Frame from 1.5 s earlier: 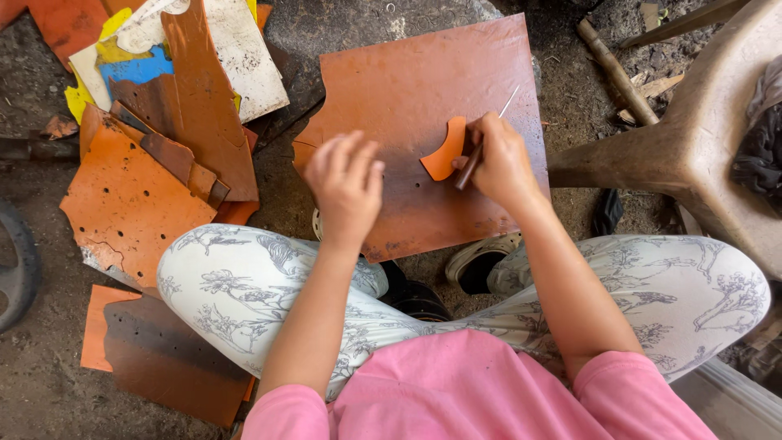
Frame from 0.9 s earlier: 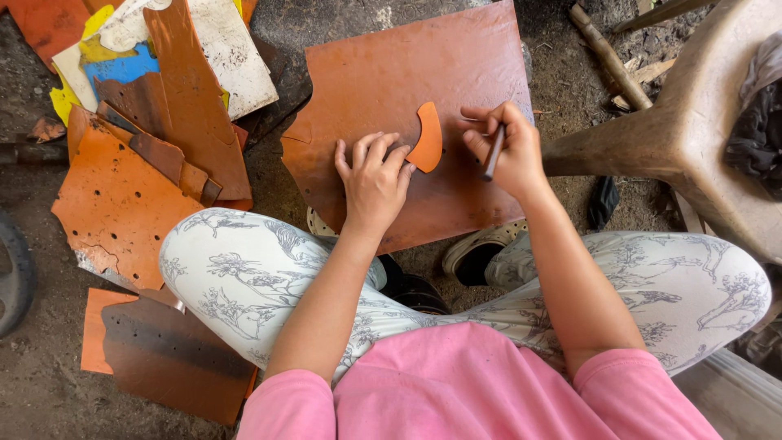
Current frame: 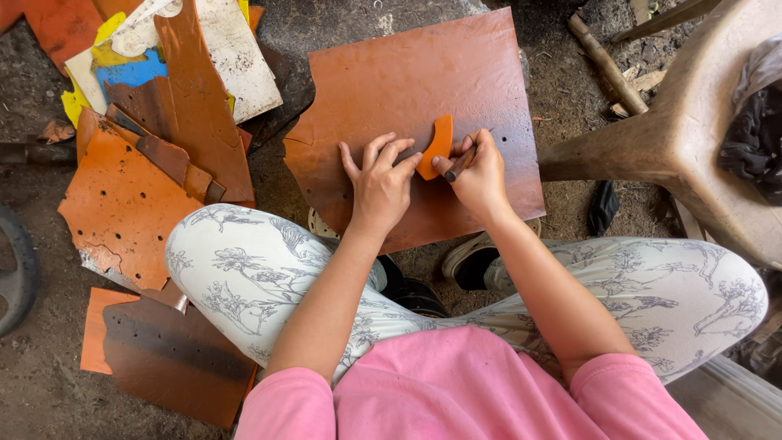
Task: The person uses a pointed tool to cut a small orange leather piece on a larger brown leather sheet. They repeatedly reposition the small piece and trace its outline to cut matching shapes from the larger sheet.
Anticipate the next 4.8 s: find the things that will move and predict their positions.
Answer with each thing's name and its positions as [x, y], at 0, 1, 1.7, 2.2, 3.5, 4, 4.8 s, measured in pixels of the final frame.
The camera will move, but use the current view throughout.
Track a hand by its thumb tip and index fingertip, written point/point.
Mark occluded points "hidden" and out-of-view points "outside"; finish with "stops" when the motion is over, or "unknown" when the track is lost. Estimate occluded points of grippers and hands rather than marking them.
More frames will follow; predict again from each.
small curved orange template piece: [439, 145] [427, 139] [421, 139] [421, 140] [425, 141] stops
awl with dark wooden handle: [462, 163] [462, 149] [460, 147] [509, 128] [477, 144] [475, 141] [521, 102]
left hand: [409, 170]/[419, 160] [426, 185]/[417, 150] [415, 176]/[412, 151] [411, 170]/[405, 142] [422, 178]/[418, 150] [422, 174]/[417, 147] [435, 175]/[430, 137]
right hand: [437, 157]/[464, 149] [436, 168]/[452, 124] [435, 169]/[445, 116] [488, 110]/[505, 115] [454, 130]/[459, 129] [452, 128]/[457, 125] [500, 85]/[497, 91]

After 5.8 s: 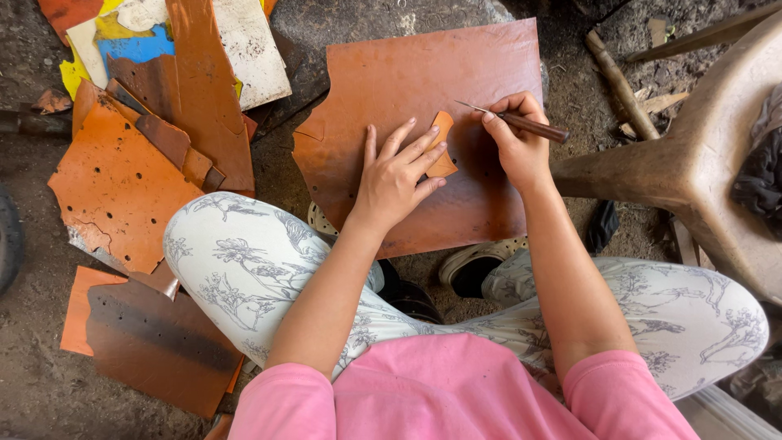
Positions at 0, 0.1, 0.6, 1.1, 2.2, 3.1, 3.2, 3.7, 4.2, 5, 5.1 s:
awl with dark wooden handle: [516, 121] [514, 122] [517, 122] [522, 114] [502, 110] [504, 103] [502, 115] [484, 154] [502, 154] [506, 183] [513, 182]
left hand: [442, 185]/[442, 148] [440, 186]/[441, 153] [433, 175]/[431, 138] [441, 182]/[438, 147] [443, 183]/[442, 148] [441, 180]/[443, 147] [442, 180]/[443, 147] [442, 178]/[445, 145] [443, 178]/[444, 146] [442, 164]/[443, 144] [436, 164]/[445, 145]
right hand: [488, 116]/[496, 112] [486, 116]/[496, 112] [489, 116]/[497, 111] [492, 105]/[503, 110] [471, 105]/[482, 111] [475, 107]/[485, 116] [475, 111]/[484, 121] [469, 135]/[470, 146] [475, 150]/[485, 159] [482, 166]/[489, 180] [481, 167]/[487, 181]

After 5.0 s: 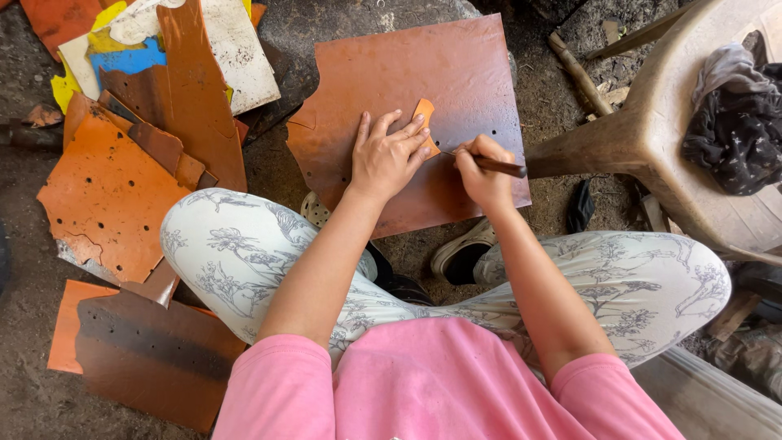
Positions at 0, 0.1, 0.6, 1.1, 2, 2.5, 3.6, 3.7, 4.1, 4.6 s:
small curved orange template piece: [424, 127] [425, 129] [424, 129] [424, 130] [430, 145] hidden [427, 123] [425, 124] [423, 123] [414, 134]
awl with dark wooden handle: [486, 163] [493, 161] [472, 172] [492, 163] [424, 101] [424, 121] [462, 59] [466, 61] [470, 66] [433, 145]
left hand: [427, 149]/[426, 131] [421, 149]/[428, 131] [423, 152]/[428, 132] [422, 154]/[427, 134] [464, 157]/[453, 143] [470, 159]/[468, 154] [441, 160]/[436, 143] [440, 158]/[436, 142] [439, 161]/[433, 146] [369, 134]/[374, 119]
right hand: [463, 148]/[471, 161] [462, 150]/[468, 162] [443, 162]/[451, 170] [463, 154]/[472, 164] [418, 134]/[420, 125] [422, 151]/[424, 141] [439, 83]/[444, 77] [439, 86]/[444, 81] [443, 86]/[448, 82] [427, 129]/[432, 124]

